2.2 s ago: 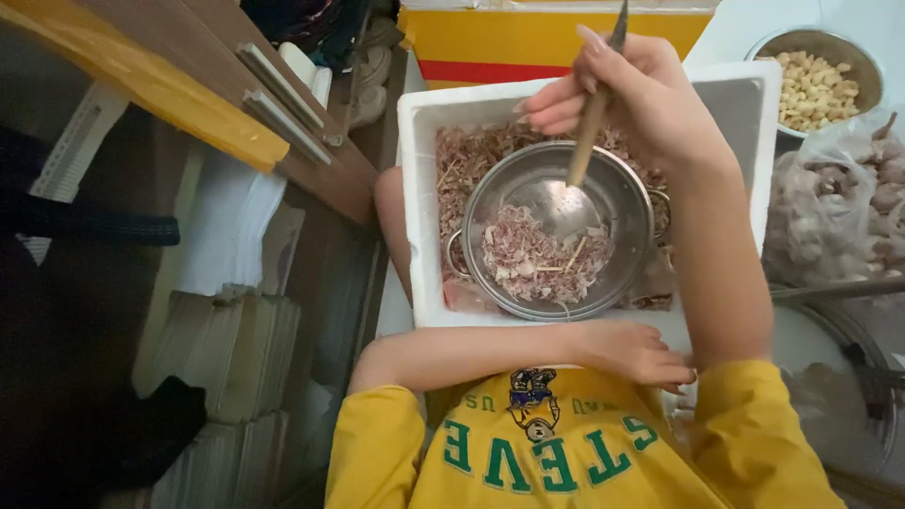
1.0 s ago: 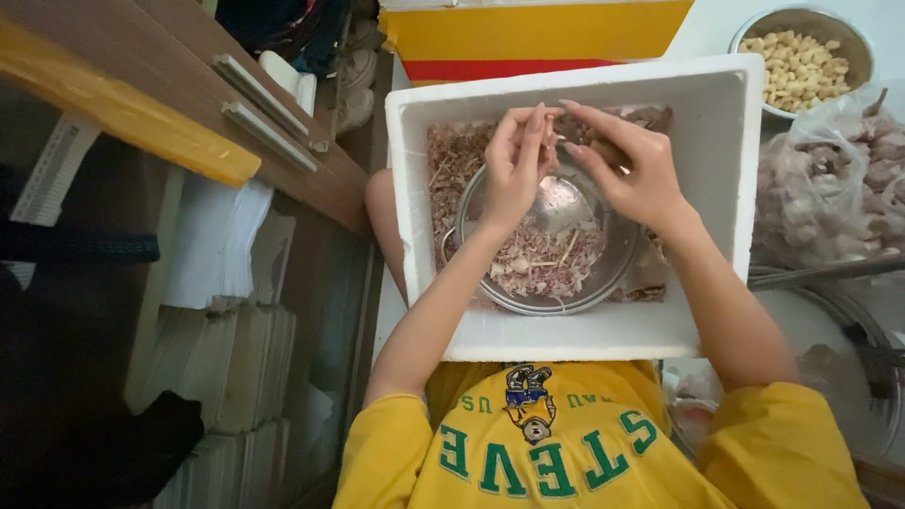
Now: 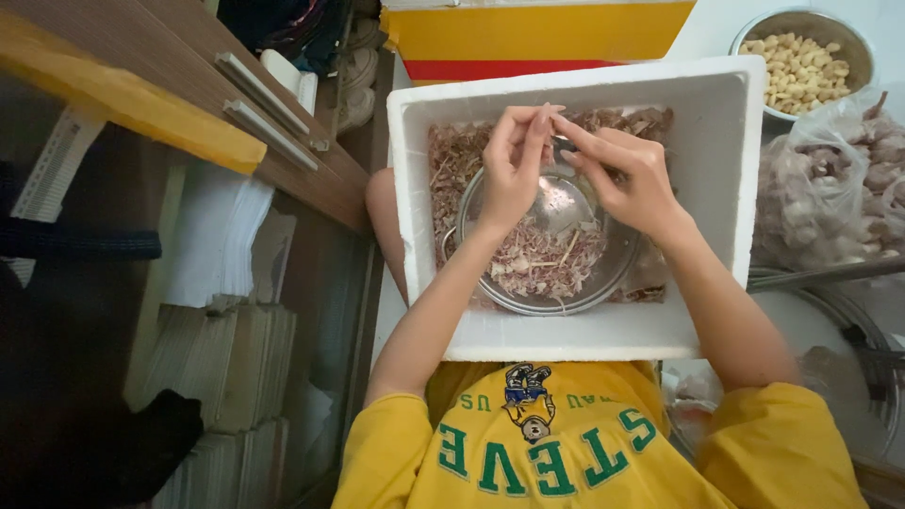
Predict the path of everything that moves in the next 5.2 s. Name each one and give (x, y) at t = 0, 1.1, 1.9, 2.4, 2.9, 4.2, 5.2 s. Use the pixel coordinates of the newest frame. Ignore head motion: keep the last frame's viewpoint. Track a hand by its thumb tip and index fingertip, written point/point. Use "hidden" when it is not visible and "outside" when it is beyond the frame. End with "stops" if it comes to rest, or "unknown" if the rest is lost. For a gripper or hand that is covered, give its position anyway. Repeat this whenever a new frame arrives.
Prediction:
left hand: (540, 117)/(555, 119) (541, 117)/(555, 120) (542, 117)/(556, 121) (547, 122)/(561, 127) (542, 118)/(558, 126) (532, 114)/(546, 134) (530, 112)/(541, 136)

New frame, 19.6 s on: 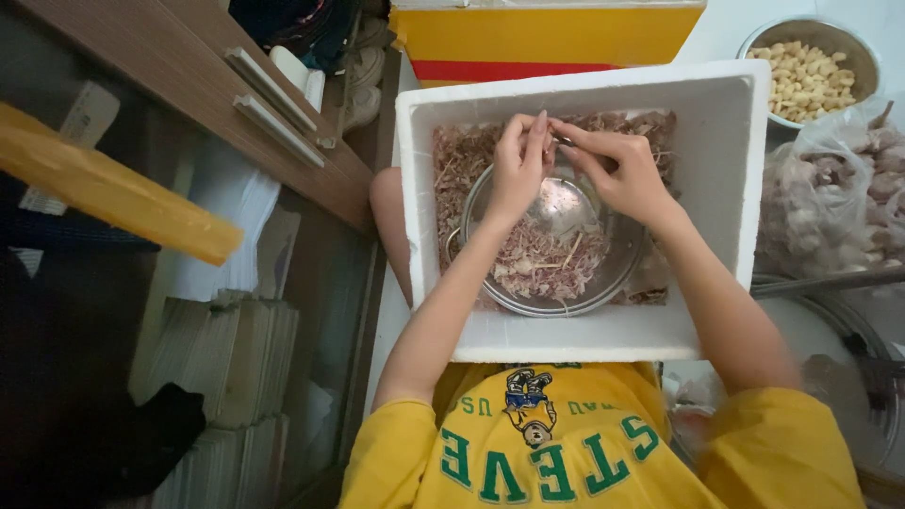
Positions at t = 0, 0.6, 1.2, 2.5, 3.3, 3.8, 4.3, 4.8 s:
small knife with wooden handle: (580, 148) (573, 153) (573, 154) (574, 155) (574, 153) (574, 155) (602, 140) (591, 146)
left hand: (539, 114)/(548, 137) (536, 124)/(545, 139) (533, 124)/(543, 139) (535, 125)/(547, 141) (535, 123)/(548, 138) (533, 123)/(549, 135) (540, 119)/(553, 123) (546, 121)/(546, 107)
right hand: (567, 148)/(554, 127) (562, 150)/(548, 130) (558, 161)/(547, 135) (563, 162)/(546, 140) (565, 159)/(549, 135) (564, 163)/(545, 134) (583, 128)/(572, 107) (568, 140)/(559, 115)

